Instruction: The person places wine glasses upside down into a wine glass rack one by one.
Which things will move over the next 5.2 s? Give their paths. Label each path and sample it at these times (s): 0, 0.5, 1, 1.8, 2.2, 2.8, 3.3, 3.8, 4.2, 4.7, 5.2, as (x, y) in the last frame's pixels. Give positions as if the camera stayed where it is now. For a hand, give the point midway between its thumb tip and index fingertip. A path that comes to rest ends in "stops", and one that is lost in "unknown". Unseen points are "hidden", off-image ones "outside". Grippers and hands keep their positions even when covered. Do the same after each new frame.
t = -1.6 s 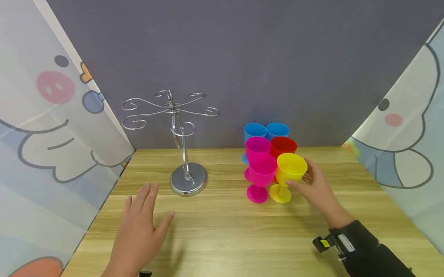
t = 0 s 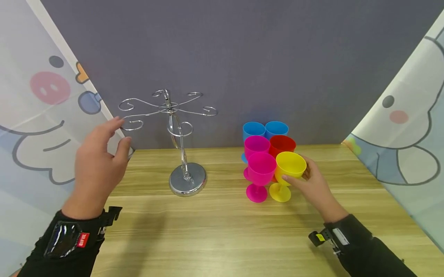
yellow plastic wine glass: (288, 173) (290, 175) (291, 177) (296, 185) (285, 194) (259, 204) (247, 206) (241, 207) (240, 209) (240, 207) (244, 204)
left hand: (118, 127) (123, 124) (128, 122) (134, 125) (138, 125) (144, 129) (157, 131) (164, 130) (161, 131) (154, 157) (170, 172)
right hand: (294, 166) (297, 167) (301, 169) (303, 180) (290, 190) (262, 200) (251, 201) (245, 201) (243, 204) (243, 202) (249, 198)

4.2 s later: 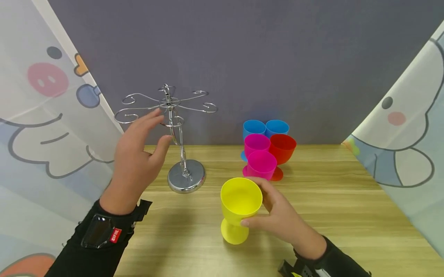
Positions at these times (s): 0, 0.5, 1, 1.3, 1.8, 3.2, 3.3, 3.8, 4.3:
yellow plastic wine glass: (240, 206) (241, 204) (245, 201) (245, 198) (250, 191) (252, 189) (252, 189) (248, 191) (245, 190)
left hand: (162, 126) (155, 152) (170, 168) (180, 175) (188, 184) (215, 199) (215, 198) (211, 196) (209, 189)
right hand: (243, 202) (243, 200) (250, 196) (253, 192) (268, 187) (278, 190) (278, 191) (271, 195) (267, 196)

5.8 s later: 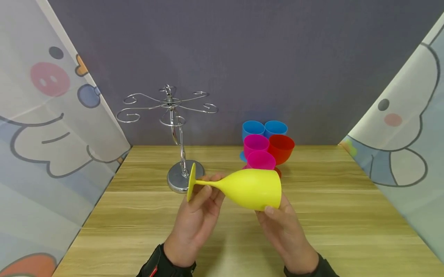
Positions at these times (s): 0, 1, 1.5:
yellow plastic wine glass: (242, 188) (232, 185) (223, 178)
left hand: (209, 184) (202, 178) (204, 173)

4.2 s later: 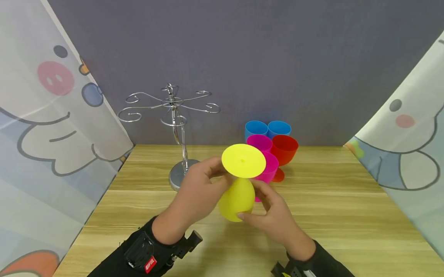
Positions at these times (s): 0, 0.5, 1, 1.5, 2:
yellow plastic wine glass: (238, 191) (239, 191) (244, 188) (234, 187) (229, 180)
left hand: (236, 172) (217, 184) (225, 195) (224, 195) (217, 188)
right hand: (241, 200) (242, 201) (246, 198) (240, 196) (235, 188)

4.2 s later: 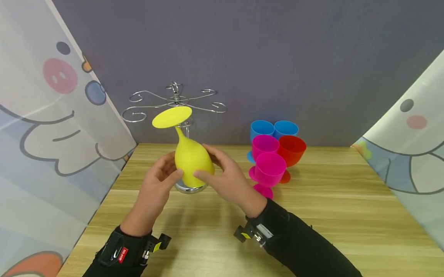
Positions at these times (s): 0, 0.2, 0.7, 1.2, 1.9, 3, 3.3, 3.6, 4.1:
left hand: (178, 162) (180, 161) (184, 159) (184, 160) (179, 175) (156, 166) (125, 149) (115, 133) (118, 116)
right hand: (196, 158) (197, 158) (200, 156) (204, 158) (235, 171) (280, 184) (283, 181) (285, 178) (278, 175)

